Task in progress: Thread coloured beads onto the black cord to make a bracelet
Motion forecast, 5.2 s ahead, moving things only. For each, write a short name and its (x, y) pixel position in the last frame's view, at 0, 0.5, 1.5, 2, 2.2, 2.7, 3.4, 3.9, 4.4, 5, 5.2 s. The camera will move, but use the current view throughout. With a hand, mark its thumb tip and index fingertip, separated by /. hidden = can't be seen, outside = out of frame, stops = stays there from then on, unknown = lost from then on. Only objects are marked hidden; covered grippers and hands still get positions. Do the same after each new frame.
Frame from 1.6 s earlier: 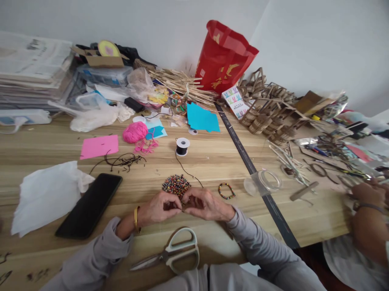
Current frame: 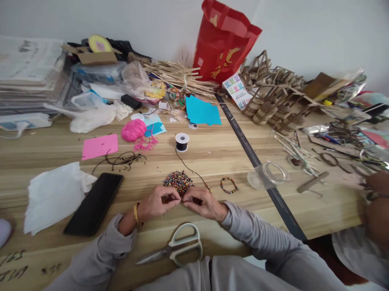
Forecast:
black cord strung with coloured beads: (206, 186) (200, 177) (208, 184) (209, 184) (209, 183) (206, 176) stops
small coloured bead: hidden hidden hidden hidden hidden hidden hidden (182, 191) (185, 209) (182, 198) (182, 196)
left hand: (179, 201)/(179, 203) (179, 200)/(177, 202) (181, 200)/(180, 203) (183, 199)/(182, 203) (182, 198)/(182, 200) (188, 200)/(187, 201) (187, 198)/(188, 198) (182, 192)/(182, 193) (183, 210)/(184, 211) (181, 199)/(181, 201) (181, 196)/(180, 197)
right hand: (184, 204)/(184, 205) (201, 183)/(190, 193) (185, 205)/(185, 201) (187, 201)/(186, 201) (188, 198)/(187, 200) (193, 191)/(192, 192) (193, 189)/(193, 192) (193, 190)/(192, 192) (193, 188)/(193, 190) (191, 191)/(191, 193) (190, 192)/(191, 194)

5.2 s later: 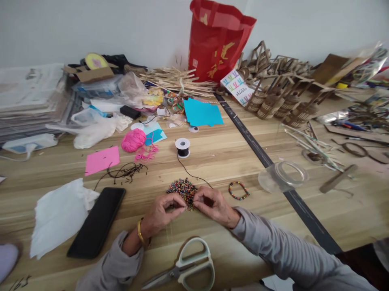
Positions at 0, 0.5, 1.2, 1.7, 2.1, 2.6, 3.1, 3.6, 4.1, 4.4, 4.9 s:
black cord strung with coloured beads: (208, 184) (209, 185) (210, 186) (211, 187) stops

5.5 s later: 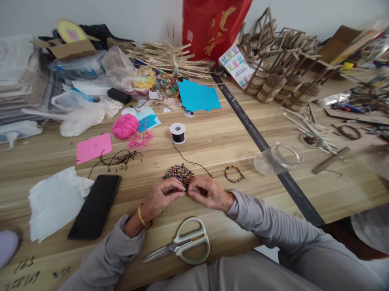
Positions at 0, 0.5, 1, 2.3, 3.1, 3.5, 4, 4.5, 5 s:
left hand: (186, 194)/(185, 193) (186, 194)/(186, 194) (187, 198)/(186, 195) (187, 196)/(185, 198) (176, 192)/(178, 193) (181, 193)/(180, 194) (181, 191)/(181, 194) (179, 188)/(180, 189) (182, 191)/(183, 192)
right hand: (189, 193)/(190, 195) (189, 194)/(190, 196) (187, 200)/(192, 196) (188, 197)/(189, 198) (189, 191)/(190, 192) (190, 189)/(190, 191) (192, 186)/(192, 187) (191, 188)/(191, 190) (189, 191)/(190, 193)

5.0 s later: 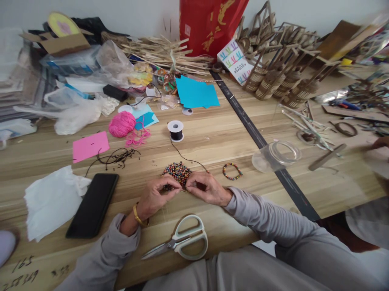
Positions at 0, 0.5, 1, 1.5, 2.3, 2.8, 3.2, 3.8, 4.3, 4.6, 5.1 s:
right hand: (187, 188)/(188, 191) (187, 189)/(188, 191) (187, 191)/(188, 192) (187, 190)/(188, 192) (188, 190)/(188, 191) (186, 191)/(187, 193) (186, 195)/(186, 195) (186, 195)/(187, 194) (186, 196)/(185, 195) (191, 194)/(196, 197) (185, 200)/(186, 194)

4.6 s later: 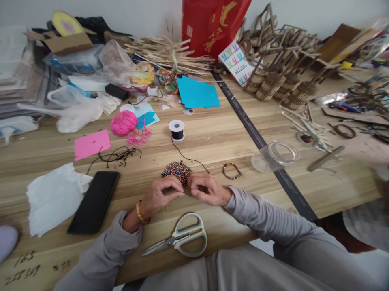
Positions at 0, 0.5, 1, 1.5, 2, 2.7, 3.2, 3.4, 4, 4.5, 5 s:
small coloured bead: hidden hidden hidden hidden hidden (175, 185) (181, 187) stops
left hand: (185, 194)/(183, 196) (185, 193)/(182, 195) (181, 190)/(179, 192) (173, 188)/(173, 190) (173, 188)/(173, 190) (174, 185)/(175, 187) (179, 188)/(181, 189) (180, 188)/(181, 189) stops
right hand: (192, 193)/(196, 195) (186, 198)/(186, 193) (186, 191)/(187, 194) (187, 189)/(189, 192) (187, 189)/(189, 192) (187, 188)/(190, 189) (186, 187)/(190, 188) (186, 188)/(189, 188) stops

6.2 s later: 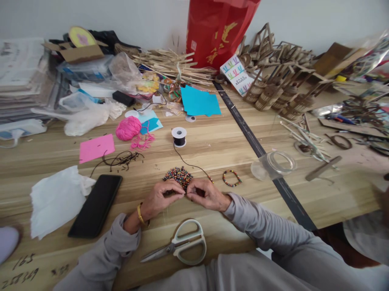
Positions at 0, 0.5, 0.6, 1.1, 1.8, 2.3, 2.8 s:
black cord strung with coloured beads: (207, 175) (207, 175) (207, 175) (207, 176) (204, 173) (199, 197) (199, 198)
left hand: (184, 195)/(185, 196) (185, 196)/(186, 197) (185, 196)/(186, 197) (185, 198)/(184, 199) (184, 198)/(182, 200) (183, 199)/(181, 200) (185, 203)/(183, 206)
right hand: (188, 195)/(189, 197) (187, 197)/(189, 197) (187, 198)/(188, 198) (186, 200)/(188, 197) (195, 190)/(195, 196) (215, 164)/(208, 175) (203, 178)/(202, 178)

